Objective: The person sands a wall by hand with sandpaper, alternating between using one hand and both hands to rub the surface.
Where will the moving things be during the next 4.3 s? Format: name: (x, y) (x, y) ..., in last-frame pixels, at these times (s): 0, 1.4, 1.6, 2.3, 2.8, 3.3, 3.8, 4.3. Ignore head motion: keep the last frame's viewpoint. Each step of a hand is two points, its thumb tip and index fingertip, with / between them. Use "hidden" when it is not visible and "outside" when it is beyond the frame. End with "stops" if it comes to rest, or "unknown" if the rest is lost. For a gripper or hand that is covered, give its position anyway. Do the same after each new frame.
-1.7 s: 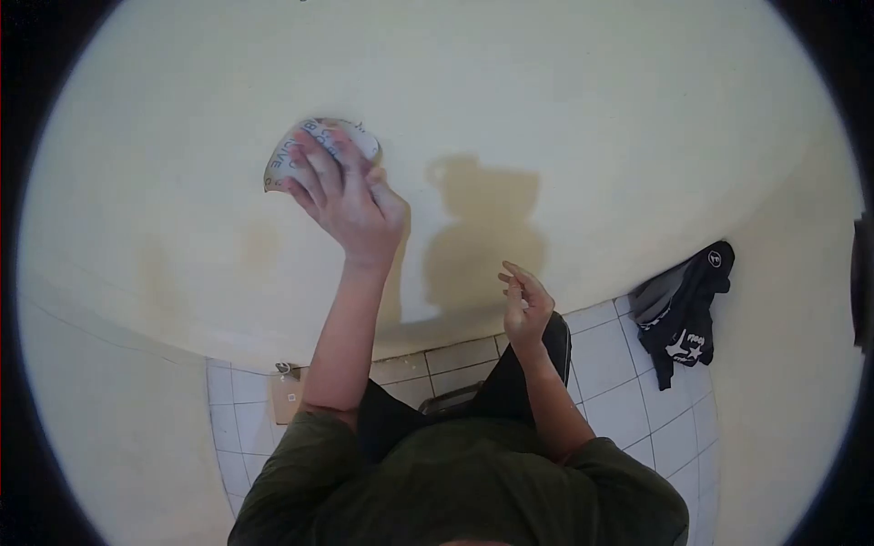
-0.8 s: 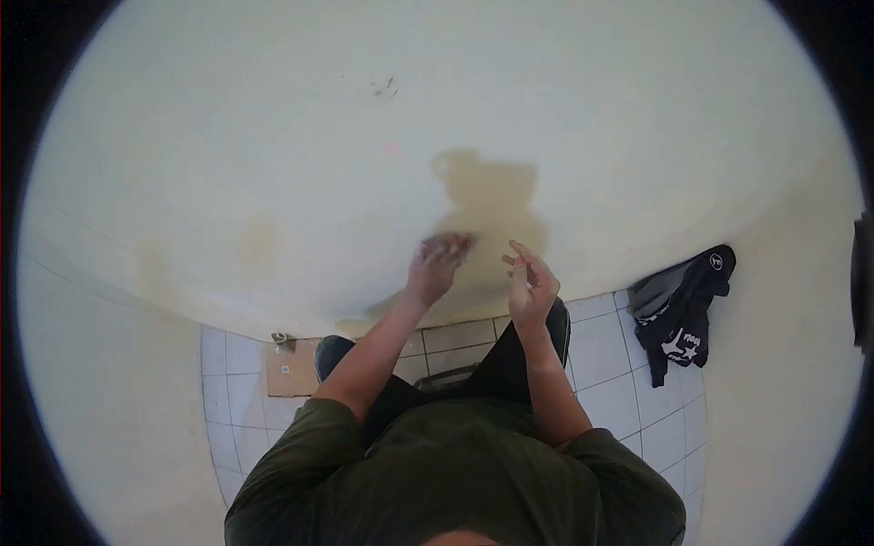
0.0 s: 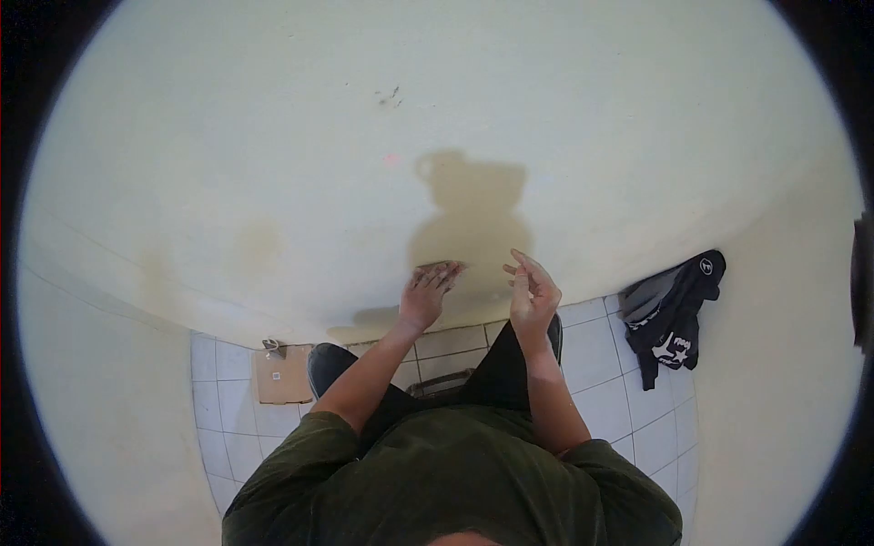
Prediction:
white printed sandpaper sheet: (438, 270) (323, 218) (368, 199) (380, 213) (417, 237) (412, 221) (412, 194) (356, 163)
left hand: (442, 290)/(458, 267) (350, 226)/(323, 202) (391, 222)/(391, 189) (376, 237)/(394, 214) (418, 269)/(438, 238) (410, 248)/(421, 218) (411, 223)/(425, 187) (381, 192)/(373, 148)
right hand: (522, 268)/(518, 253) (480, 274)/(472, 260) (485, 271)/(477, 257) (505, 269)/(497, 258) (506, 268)/(498, 256) (522, 266)/(514, 254) (521, 267)/(515, 254) (506, 267)/(498, 256)

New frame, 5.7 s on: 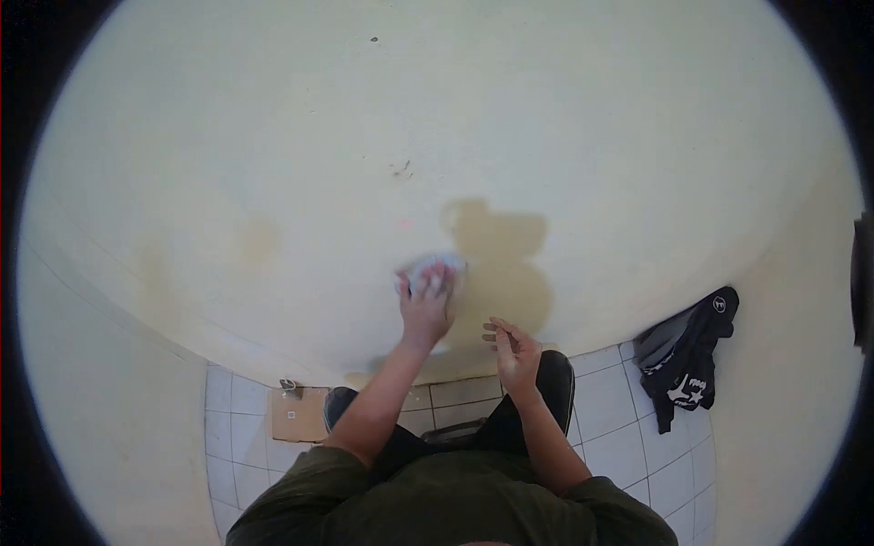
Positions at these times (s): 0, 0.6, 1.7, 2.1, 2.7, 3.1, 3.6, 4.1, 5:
white printed sandpaper sheet: (432, 274) (444, 282) (419, 293) (440, 266) (441, 289) (450, 304) (428, 286) (429, 284) (491, 188)
left hand: (442, 297)/(449, 268) (445, 309)/(458, 280) (387, 378)/(396, 360) (374, 388)/(387, 374) (378, 389)/(388, 364) (384, 381)/(397, 358) (398, 380)/(408, 352) (400, 383)/(405, 348) (391, 383)/(397, 353)
right hand: (500, 330)/(493, 319) (509, 331)/(503, 320) (425, 302)/(414, 277) (442, 281)/(417, 263) (459, 294)/(431, 283) (462, 316)/(432, 302) (440, 308)/(411, 291) (449, 300)/(427, 276) (477, 233)/(472, 203)

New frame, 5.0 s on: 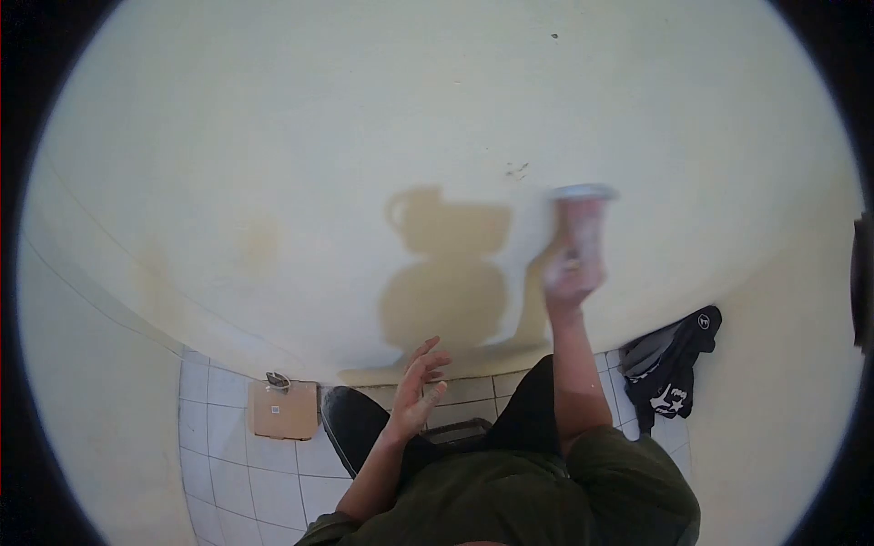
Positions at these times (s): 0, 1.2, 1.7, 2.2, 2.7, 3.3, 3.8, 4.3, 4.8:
white printed sandpaper sheet: (582, 198) (590, 232) (566, 239) (575, 221) (591, 208) (464, 280) (539, 225) (599, 181) (543, 208)
left hand: (445, 385)/(445, 352) (447, 394)/(448, 368) (457, 385)/(458, 359) (466, 393)/(470, 372) (483, 392)/(491, 375) (468, 389)/(477, 374) (436, 397)/(445, 381) (437, 402)/(446, 382) (434, 408)/(441, 390)
right hand: (558, 237)/(566, 209) (561, 262)/(559, 246) (550, 256)/(557, 235) (549, 259)/(551, 233) (552, 259)/(553, 223) (474, 300)/(454, 289) (521, 252)/(508, 235) (565, 227)/(567, 193) (519, 238)/(530, 195)

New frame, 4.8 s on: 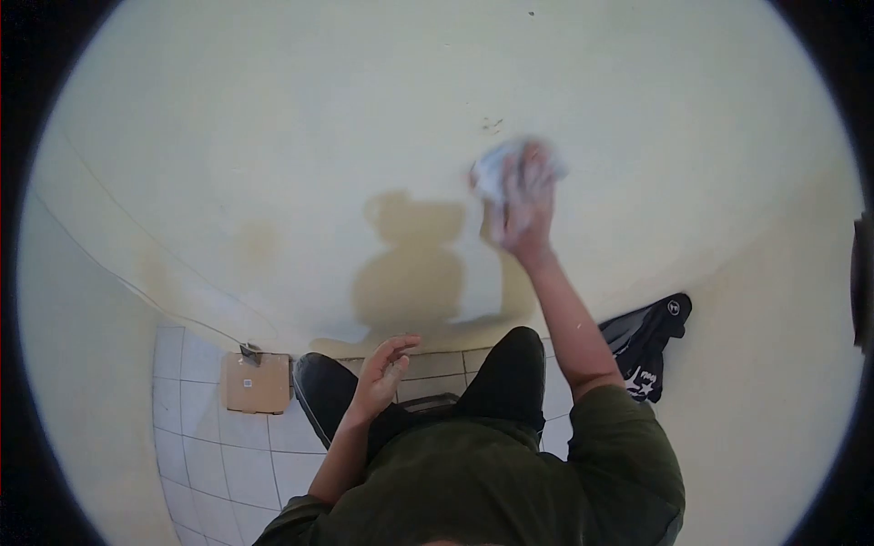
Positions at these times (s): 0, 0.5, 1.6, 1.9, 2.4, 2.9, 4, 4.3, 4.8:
white printed sandpaper sheet: (515, 167) (473, 270) (481, 242) (476, 240) (467, 279) (504, 201) (504, 166) (456, 267) (468, 173)
left hand: (406, 361)/(414, 343) (412, 357)/(420, 339) (436, 347)/(443, 333) (425, 345)/(433, 330) (433, 345)/(439, 330) (416, 336)/(425, 318) (439, 341)/(447, 327) (451, 348)/(461, 330) (494, 280)/(513, 223)
right hand: (492, 194)/(504, 153) (469, 289)/(459, 267) (461, 257)/(464, 234) (466, 257)/(461, 234) (456, 294)/(455, 273) (479, 225)/(487, 195) (480, 199)/(485, 168) (451, 285)/(448, 266) (468, 209)/(467, 173)

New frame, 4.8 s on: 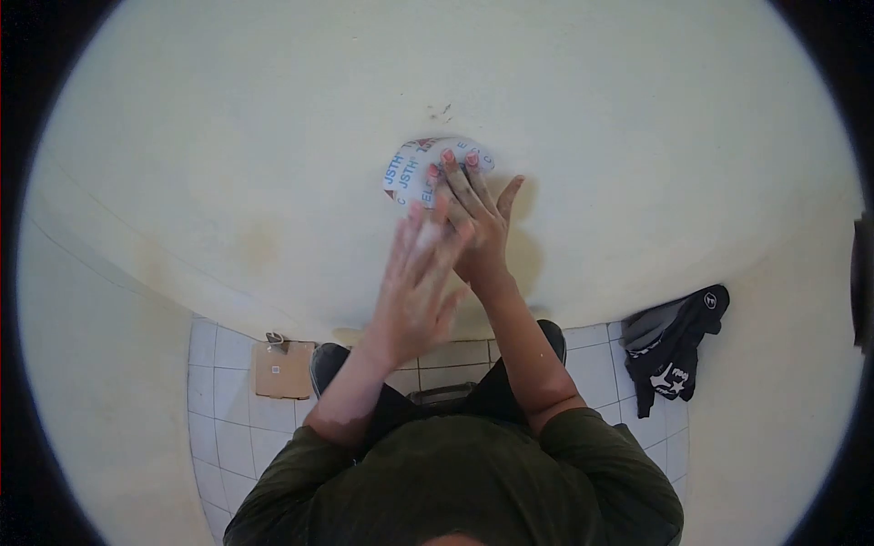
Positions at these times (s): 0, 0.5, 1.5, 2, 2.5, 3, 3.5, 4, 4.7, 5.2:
white printed sandpaper sheet: (434, 169) (406, 151) (378, 135) (229, 38) outside (293, 114) (360, 201) (356, 226) (207, 268) (213, 276)
left hand: (461, 288)/(471, 228) (437, 196)/(430, 146) (352, 171)/(376, 141) (273, 65)/(246, 16) (302, 32)/outside (325, 152)/(304, 101) (382, 220)/(377, 196) (376, 246)/(366, 216) (231, 258)/(213, 254) (234, 269)/(218, 263)
right hand: (440, 208)/(431, 169) (511, 248)/(501, 225) (526, 270)/(520, 250) (526, 271)/(521, 248) (526, 271)/(520, 249) (530, 271)/(523, 249) (537, 274)/(530, 253) (450, 285)/(435, 264) (442, 282)/(429, 263) (407, 288)/(392, 272)

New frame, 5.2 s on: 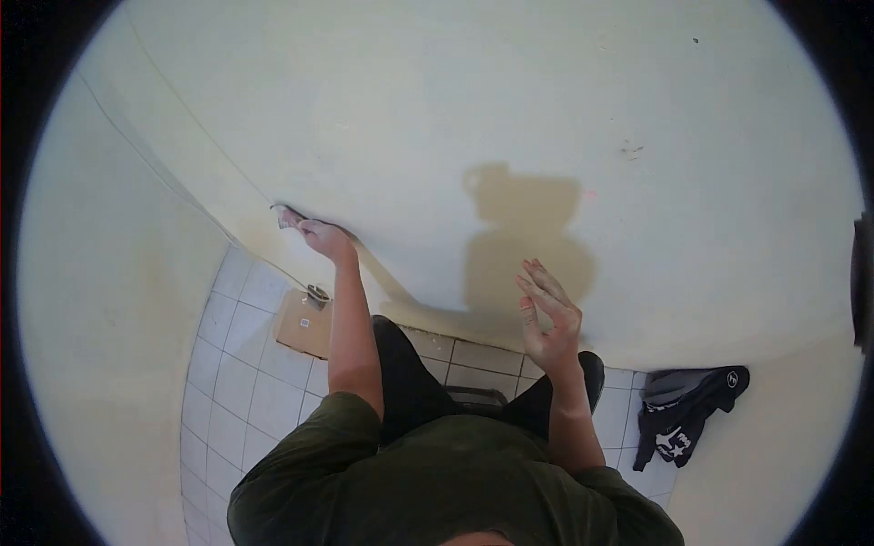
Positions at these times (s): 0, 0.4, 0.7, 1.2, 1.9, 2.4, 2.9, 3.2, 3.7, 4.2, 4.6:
white printed sandpaper sheet: (288, 216) (384, 222) (406, 204) (406, 209) (374, 192) (287, 211) (333, 198) (359, 211) (469, 125) (576, 102) (610, 221)
left hand: (316, 215)/(297, 203) (404, 245)/(387, 216) (433, 234)/(430, 199) (416, 231)/(417, 199) (372, 211)/(369, 180) (299, 202)/(286, 191) (364, 212)/(341, 189) (406, 225)/(388, 198) (500, 187)/(503, 136) (566, 178)/(615, 143) (569, 237)/(617, 217)
right hand: (527, 298)/(519, 278) (526, 291)/(520, 270) (520, 294)/(515, 275) (519, 295)/(511, 276) (481, 294)/(473, 276) (490, 297)/(482, 278) (542, 306)/(538, 290) (582, 317)/(582, 303) (616, 349)/(618, 333) (624, 350)/(625, 336) (622, 356)/(623, 344)

